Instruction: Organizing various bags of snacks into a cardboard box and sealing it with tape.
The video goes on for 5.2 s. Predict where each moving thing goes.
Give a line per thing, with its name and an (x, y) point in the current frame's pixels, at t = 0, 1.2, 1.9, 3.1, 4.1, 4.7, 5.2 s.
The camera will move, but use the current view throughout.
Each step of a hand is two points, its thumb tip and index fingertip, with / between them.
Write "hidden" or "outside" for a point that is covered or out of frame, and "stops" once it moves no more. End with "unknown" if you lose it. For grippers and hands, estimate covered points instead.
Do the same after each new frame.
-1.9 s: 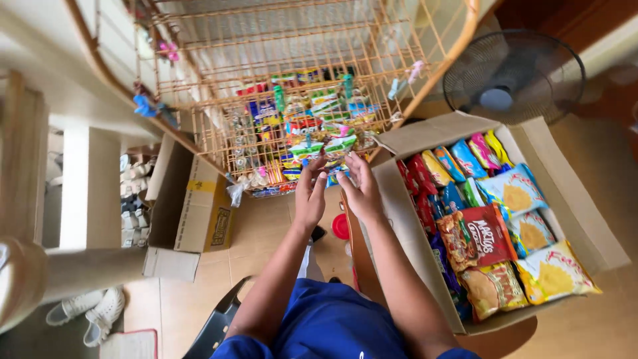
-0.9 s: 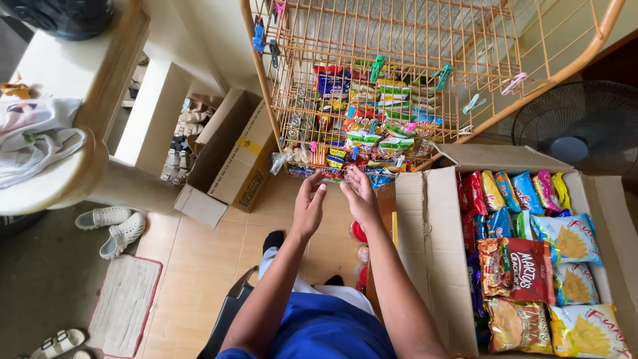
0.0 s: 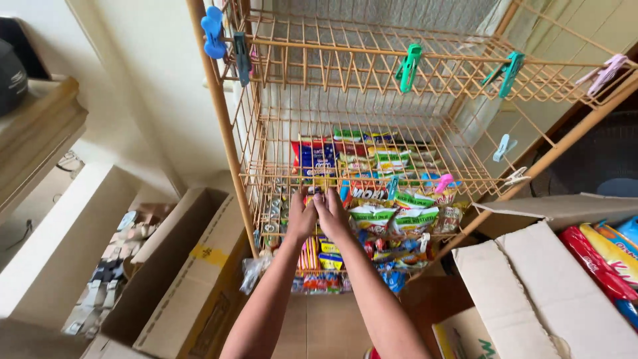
blue Fish Crackers bag: (319, 166) (319, 166) (318, 172) (329, 221) (490, 122) (611, 207) outside
left hand: (314, 197)/(305, 185) (306, 191)/(297, 176) (309, 197)/(300, 185) (306, 230)/(308, 225) (481, 23)/(463, 73) (637, 94)/(598, 141) outside
right hand: (318, 196)/(320, 192) (308, 193)/(325, 178) (310, 190)/(332, 174) (323, 239)/(331, 221) outside/(633, 43) outside outside

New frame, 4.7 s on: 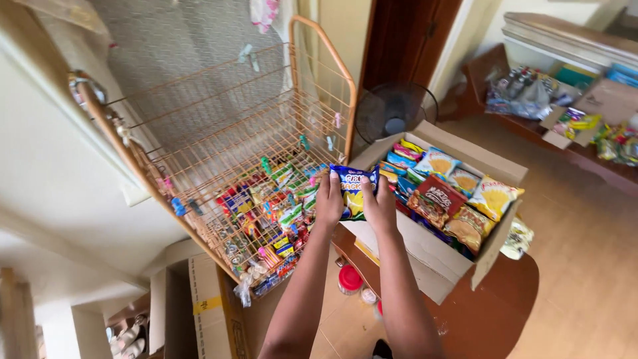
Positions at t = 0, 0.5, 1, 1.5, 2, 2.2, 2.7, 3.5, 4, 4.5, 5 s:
blue Fish Crackers bag: (354, 191) (416, 193) (431, 177) (433, 151) (434, 152) (438, 151) (445, 146) (445, 146) (443, 148) (397, 145) (397, 145)
left hand: (334, 174)/(338, 181) (402, 174)/(402, 181) (423, 159)/(414, 159) (423, 142)/(419, 142) (428, 150)/(426, 141) (432, 151)/(434, 142) (453, 151)/(456, 141) (456, 154)/(457, 141) (456, 154)/(458, 142) (448, 153)/(454, 143) (430, 151)/(432, 141)
right hand: (364, 181)/(370, 181) (432, 185)/(439, 184) (437, 173)/(460, 164) (426, 160)/(446, 146) (430, 157)/(445, 147) (434, 155)/(448, 145) (455, 155)/(470, 148) (455, 158)/(471, 148) (456, 161)/(471, 151) (455, 159)/(473, 150) (444, 160)/(460, 149)

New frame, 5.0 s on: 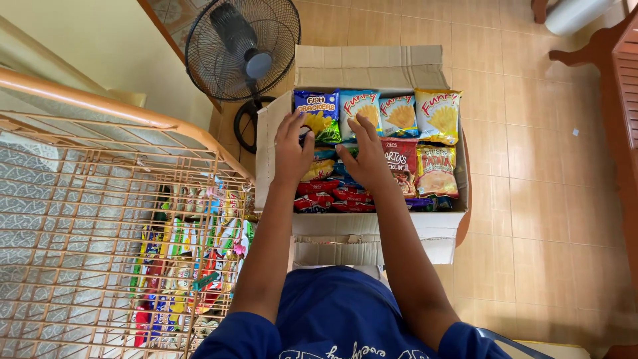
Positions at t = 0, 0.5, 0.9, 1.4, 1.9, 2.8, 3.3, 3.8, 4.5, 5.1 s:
left hand: (310, 134)/(304, 115) (292, 161)/(283, 143) (262, 203)/(251, 186) (244, 315)/(225, 305) outside outside outside outside outside outside
right hand: (339, 149)/(350, 121) (304, 173)/(311, 141) (273, 213)/(270, 182) (263, 318)/(244, 295) outside outside outside outside outside (160, 349)/(140, 349)

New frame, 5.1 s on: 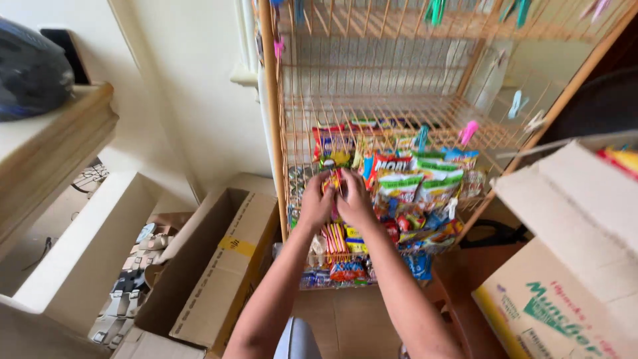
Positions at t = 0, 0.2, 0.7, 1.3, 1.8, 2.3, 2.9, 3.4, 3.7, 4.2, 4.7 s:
blue Fish Crackers bag: (337, 148) (337, 148) (337, 148) (335, 149) (334, 149) (330, 151) (331, 159) (333, 168) (332, 180) (336, 204) (362, 251)
red Bread Pan bag: (318, 140) (318, 140) (318, 140) (318, 140) (318, 140) (318, 140) (315, 151) (315, 161) (311, 174) (310, 200) (312, 255)
left hand: (333, 186)/(329, 173) (332, 183)/(322, 169) (333, 154)/(328, 151) (331, 158)/(315, 150) (332, 159)/(322, 149) (332, 154)/(324, 144) (331, 164)/(333, 148) (335, 170)/(314, 158) (332, 183)/(324, 174) (333, 205)/(323, 185) (321, 243)/(319, 232)
right hand: (337, 191)/(343, 167) (336, 183)/(344, 163) (332, 157)/(342, 149) (337, 163)/(345, 152) (332, 168)/(344, 155) (329, 172)/(348, 152) (332, 171)/(345, 159) (339, 168)/(338, 153) (336, 175)/(338, 159) (341, 202)/(344, 189) (364, 248)/(368, 234)

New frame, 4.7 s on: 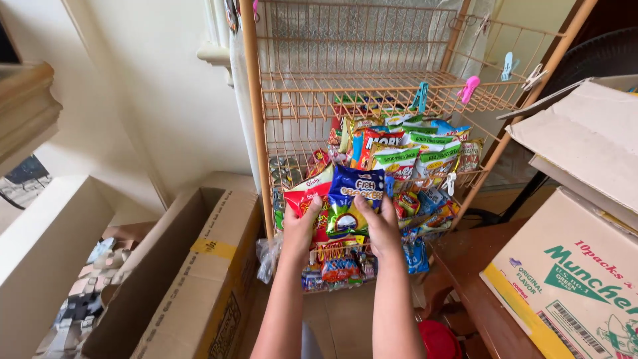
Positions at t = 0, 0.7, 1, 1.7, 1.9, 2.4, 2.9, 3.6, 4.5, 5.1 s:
blue Fish Crackers bag: (356, 199) outside hidden hidden hidden hidden hidden hidden hidden hidden
red Bread Pan bag: (307, 207) outside hidden hidden hidden outside outside outside hidden hidden
cream Oishi Crackling bag: (315, 181) outside hidden hidden hidden outside outside outside hidden hidden
left hand: (315, 194)/(312, 188) outside unknown
right hand: (358, 195)/(360, 186) outside unknown

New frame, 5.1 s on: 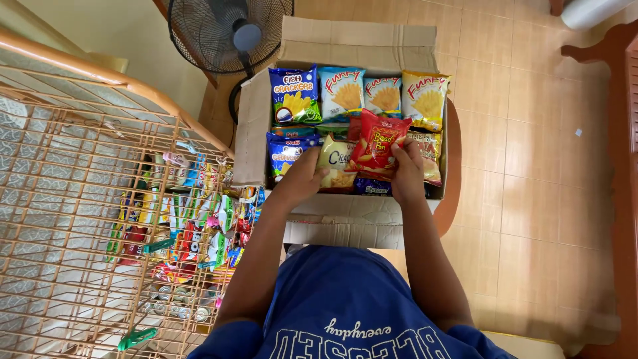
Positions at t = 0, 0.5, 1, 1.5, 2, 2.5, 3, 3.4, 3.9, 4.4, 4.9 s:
red Bread Pan bag: (378, 145) (367, 149) (370, 124) (342, 115) (346, 111) (324, 120) (390, 162) (382, 165) (370, 167) stops
left hand: (328, 170)/(324, 152) (326, 172)/(319, 156) (313, 161)/(301, 139) (319, 168)/(308, 141) (318, 177)/(311, 153) (320, 174)/(312, 146) (340, 166)/(336, 142) (341, 159)/(333, 133) (337, 157)/(322, 129) (288, 138)/(274, 119) (314, 92)/(306, 69)
right hand: (395, 145)/(397, 141) (382, 150)/(382, 147) (387, 133)/(389, 131) (354, 118)/(359, 116) (365, 101)/(364, 99) (342, 106)/(341, 103) (412, 156)/(417, 146) (378, 168)/(391, 142) (366, 171)/(380, 146) (377, 160)/(391, 138) (325, 98)/(328, 74)

